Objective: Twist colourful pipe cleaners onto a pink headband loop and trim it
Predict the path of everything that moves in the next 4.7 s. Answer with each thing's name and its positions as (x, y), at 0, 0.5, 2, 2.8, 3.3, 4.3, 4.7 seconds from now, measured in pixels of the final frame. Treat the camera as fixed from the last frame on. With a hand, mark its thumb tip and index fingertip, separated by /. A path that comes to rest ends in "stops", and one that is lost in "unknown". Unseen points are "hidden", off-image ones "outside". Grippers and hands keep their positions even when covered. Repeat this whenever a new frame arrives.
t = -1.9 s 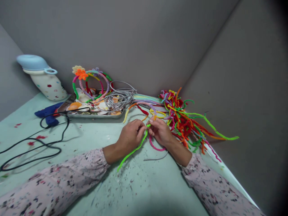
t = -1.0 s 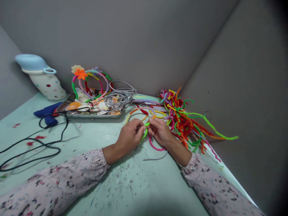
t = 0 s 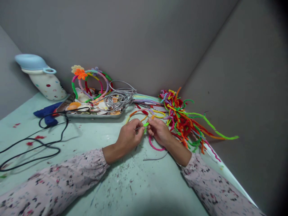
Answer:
lime green pipe cleaner: (146, 127) (146, 125) (144, 123) (144, 123) (144, 124) (132, 122) (143, 123)
left hand: (143, 128)/(143, 130) (144, 128)/(143, 130) (143, 126)/(144, 128) (144, 127)/(145, 127) (143, 127)/(145, 128) (147, 124)/(147, 127) (146, 126)/(144, 124)

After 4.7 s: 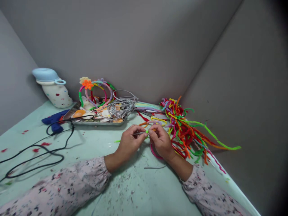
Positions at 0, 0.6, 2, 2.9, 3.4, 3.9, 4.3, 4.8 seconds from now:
lime green pipe cleaner: (145, 131) (117, 138) (139, 128) (135, 128) (137, 128) stops
left hand: (147, 134)/(145, 132) (143, 134)/(143, 135) (148, 134)/(145, 139) (146, 131)/(145, 137) stops
right hand: (150, 130)/(150, 132) (148, 131)/(149, 133) (158, 125)/(157, 127) (149, 130)/(151, 133) stops

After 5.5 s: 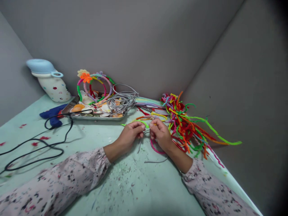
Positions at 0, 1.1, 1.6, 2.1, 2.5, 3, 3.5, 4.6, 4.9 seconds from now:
lime green pipe cleaner: (137, 121) (137, 122) (141, 119) (133, 117) (141, 117) (153, 111) (170, 108) (174, 131) (167, 139)
headband partly wrapped in pink: (153, 148) (153, 147) (153, 147) (153, 145) (157, 151) (156, 151) (152, 151) (148, 154) (147, 154)
left hand: (147, 127)/(146, 129) (149, 127)/(149, 128) (150, 130)/(150, 126) (145, 124)/(144, 126) (151, 128)/(145, 125) (154, 131)/(151, 127) (145, 118)/(146, 119) (144, 127)/(148, 127) (143, 126)/(146, 127)
right hand: (150, 124)/(152, 128) (152, 123)/(153, 126) (159, 116)/(159, 119) (156, 117)/(153, 116) (152, 118)/(151, 123) (153, 118)/(149, 117) (161, 115)/(159, 113) (149, 129)/(148, 130) (150, 130)/(149, 128)

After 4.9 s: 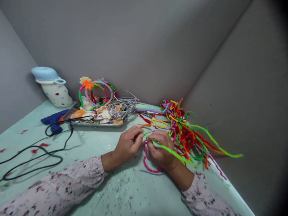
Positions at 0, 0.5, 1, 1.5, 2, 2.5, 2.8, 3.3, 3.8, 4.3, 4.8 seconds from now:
lime green pipe cleaner: (167, 149) (167, 159) (171, 156) (172, 152) (172, 143) (169, 137) (168, 133) (165, 131) (156, 124) stops

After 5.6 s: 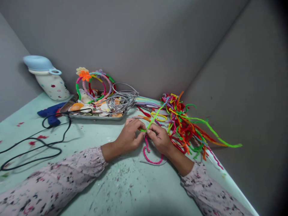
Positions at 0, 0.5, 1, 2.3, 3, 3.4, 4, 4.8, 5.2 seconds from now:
lime green pipe cleaner: (155, 116) (153, 119) (152, 119) (148, 116) (147, 118) (147, 119) stops
right hand: (148, 130)/(150, 136) (149, 131)/(151, 136) (149, 132)/(152, 137) (148, 130)/(146, 129) (148, 130)/(145, 127) (148, 129)/(145, 127) (148, 129)/(146, 126) (148, 129)/(146, 127) (148, 129)/(146, 129)

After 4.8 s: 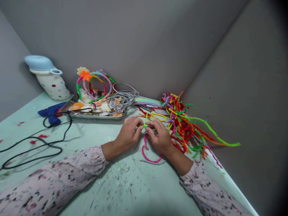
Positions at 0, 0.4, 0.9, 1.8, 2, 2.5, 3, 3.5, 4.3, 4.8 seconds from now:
lime green pipe cleaner: (147, 119) (147, 120) (145, 120) (149, 119) (150, 119) (147, 119) (150, 121) (155, 122) (153, 143) (163, 138)
right hand: (148, 128)/(146, 126) (148, 128)/(146, 129) (152, 126)/(151, 120) (151, 127)/(151, 123) (151, 127)/(152, 121) (144, 129)/(141, 128) (146, 130)/(146, 128) (148, 132)/(148, 128) (149, 129)/(145, 128) (145, 131)/(146, 130)

